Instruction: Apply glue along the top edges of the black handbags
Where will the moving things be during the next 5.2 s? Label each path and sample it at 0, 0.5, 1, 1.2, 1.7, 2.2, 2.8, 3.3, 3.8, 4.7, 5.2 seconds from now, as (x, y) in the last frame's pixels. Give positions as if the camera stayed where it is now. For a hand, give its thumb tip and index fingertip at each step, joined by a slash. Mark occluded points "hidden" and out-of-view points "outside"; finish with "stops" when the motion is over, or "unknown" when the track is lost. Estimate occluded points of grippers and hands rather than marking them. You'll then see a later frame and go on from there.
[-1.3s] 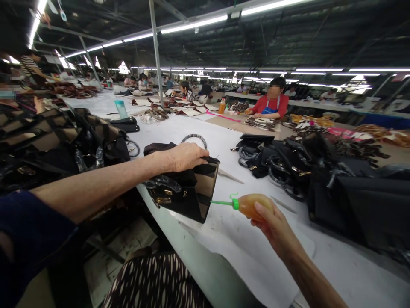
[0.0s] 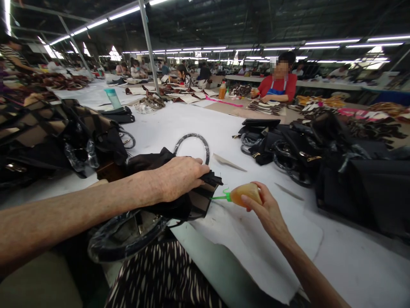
black handbag with tan checked side panel: (174, 193) (171, 197) (168, 205) (166, 209) (163, 213) (163, 220) stops
amber glue squeeze bottle with green nozzle: (244, 195) (243, 200) (242, 205) (243, 203) (241, 208) (242, 211) (242, 216) (241, 217) (240, 222) (236, 236) (236, 244)
left hand: (201, 181)/(199, 180) (199, 184)/(198, 183) (195, 194)/(197, 191) (192, 198)/(197, 194) (191, 202)/(196, 197) (187, 211)/(193, 205) stops
right hand: (243, 193)/(249, 183) (243, 198)/(247, 188) (241, 204)/(245, 194) (243, 201)/(247, 193) (240, 206)/(246, 196) (241, 208)/(245, 204) (244, 210)/(245, 212) (242, 212)/(243, 213) (239, 218)/(240, 217) (235, 230)/(235, 225) (236, 239)/(235, 234)

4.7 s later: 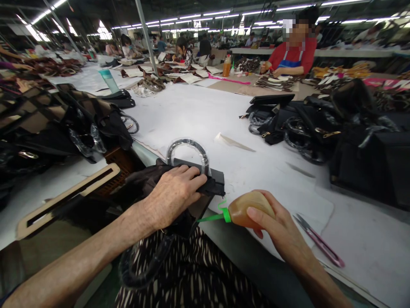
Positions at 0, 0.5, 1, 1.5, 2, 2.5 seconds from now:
amber glue squeeze bottle with green nozzle: (249, 210) (249, 217) (249, 217) (251, 225) stops
right hand: (249, 205)/(247, 201) (250, 212)/(247, 209) (251, 213)/(253, 205) (250, 222)/(252, 213) (253, 216)/(246, 217) (252, 218)/(242, 219)

